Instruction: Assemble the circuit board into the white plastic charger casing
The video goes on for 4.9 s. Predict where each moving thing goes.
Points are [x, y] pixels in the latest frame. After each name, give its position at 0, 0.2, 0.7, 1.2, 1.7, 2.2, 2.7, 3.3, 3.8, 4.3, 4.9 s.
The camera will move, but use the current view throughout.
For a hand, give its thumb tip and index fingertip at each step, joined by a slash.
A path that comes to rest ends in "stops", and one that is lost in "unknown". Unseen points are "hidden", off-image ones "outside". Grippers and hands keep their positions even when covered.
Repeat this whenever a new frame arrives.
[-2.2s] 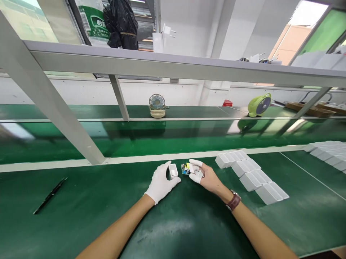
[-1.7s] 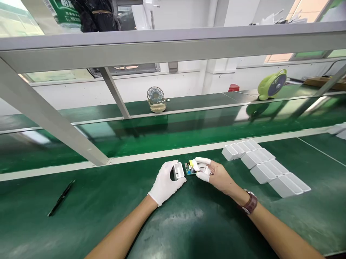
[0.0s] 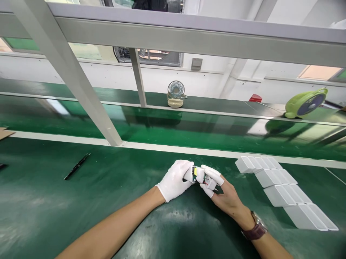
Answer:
white plastic charger casing: [189, 174] [189, 174] [190, 173] [191, 173] [191, 173] [191, 174] [191, 174] [190, 173] [191, 173] [197, 175] [196, 176]
circuit board with white plug cap: [198, 175] [198, 175] [198, 174] [199, 173] [199, 173] [199, 174] [199, 173] [200, 173] [199, 174] [192, 168] [191, 167]
left hand: [194, 180]/[195, 164] [195, 180]/[195, 166] [194, 178]/[196, 165] [194, 177]/[197, 165] [193, 178]/[196, 166] [194, 180]/[196, 165] [195, 181]/[197, 166] [194, 179]/[196, 164] [196, 183]/[197, 166] [195, 178]/[194, 171] [195, 171]/[195, 165]
right hand: [206, 186]/[205, 171] [206, 186]/[205, 170] [207, 186]/[205, 171] [208, 185]/[205, 170] [209, 185]/[206, 170] [208, 186]/[206, 170] [209, 185]/[205, 171] [210, 184]/[205, 169] [203, 185]/[205, 167] [205, 183]/[203, 169] [201, 185]/[196, 176]

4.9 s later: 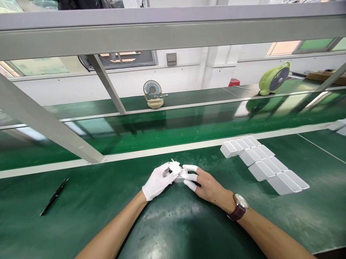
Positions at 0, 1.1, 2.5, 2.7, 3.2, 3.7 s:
white plastic charger casing: [181, 176] [174, 181] [179, 178] [181, 172] [183, 177] [182, 177]
circuit board with white plug cap: [176, 168] [173, 173] [175, 167] [181, 162] hidden hidden
left hand: [179, 172]/[180, 165] [170, 170]/[174, 161] [173, 166]/[175, 164] [182, 180]/[175, 157] [185, 188]/[180, 165] [184, 187]/[181, 164]
right hand: [188, 183]/[181, 176] [182, 186]/[173, 180] [183, 180]/[178, 172] [187, 170]/[182, 167] [185, 171]/[179, 174] [185, 170]/[179, 173]

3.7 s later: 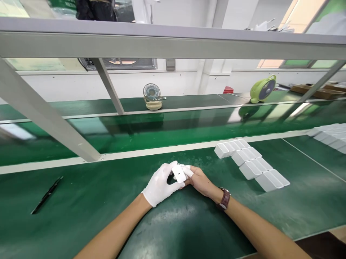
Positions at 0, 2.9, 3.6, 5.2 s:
white plastic charger casing: [179, 174] [194, 172] [186, 155] hidden
circuit board with white plug cap: hidden [192, 170] [183, 152] hidden
left hand: [181, 184]/[178, 162] [175, 169]/[172, 162] [175, 170]/[172, 160] unknown
right hand: [182, 168]/[176, 171] [181, 161]/[177, 158] [189, 163]/[192, 155] [193, 176]/[188, 173]

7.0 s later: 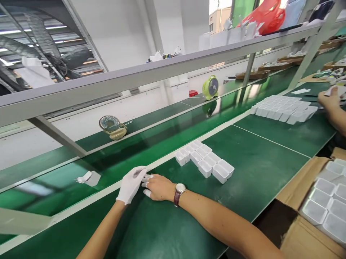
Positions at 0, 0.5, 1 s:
white plastic charger casing: [180, 158] [180, 158] [164, 157]
left hand: [146, 170]/[145, 168] [187, 165]/[189, 163] [170, 162]/[169, 162]

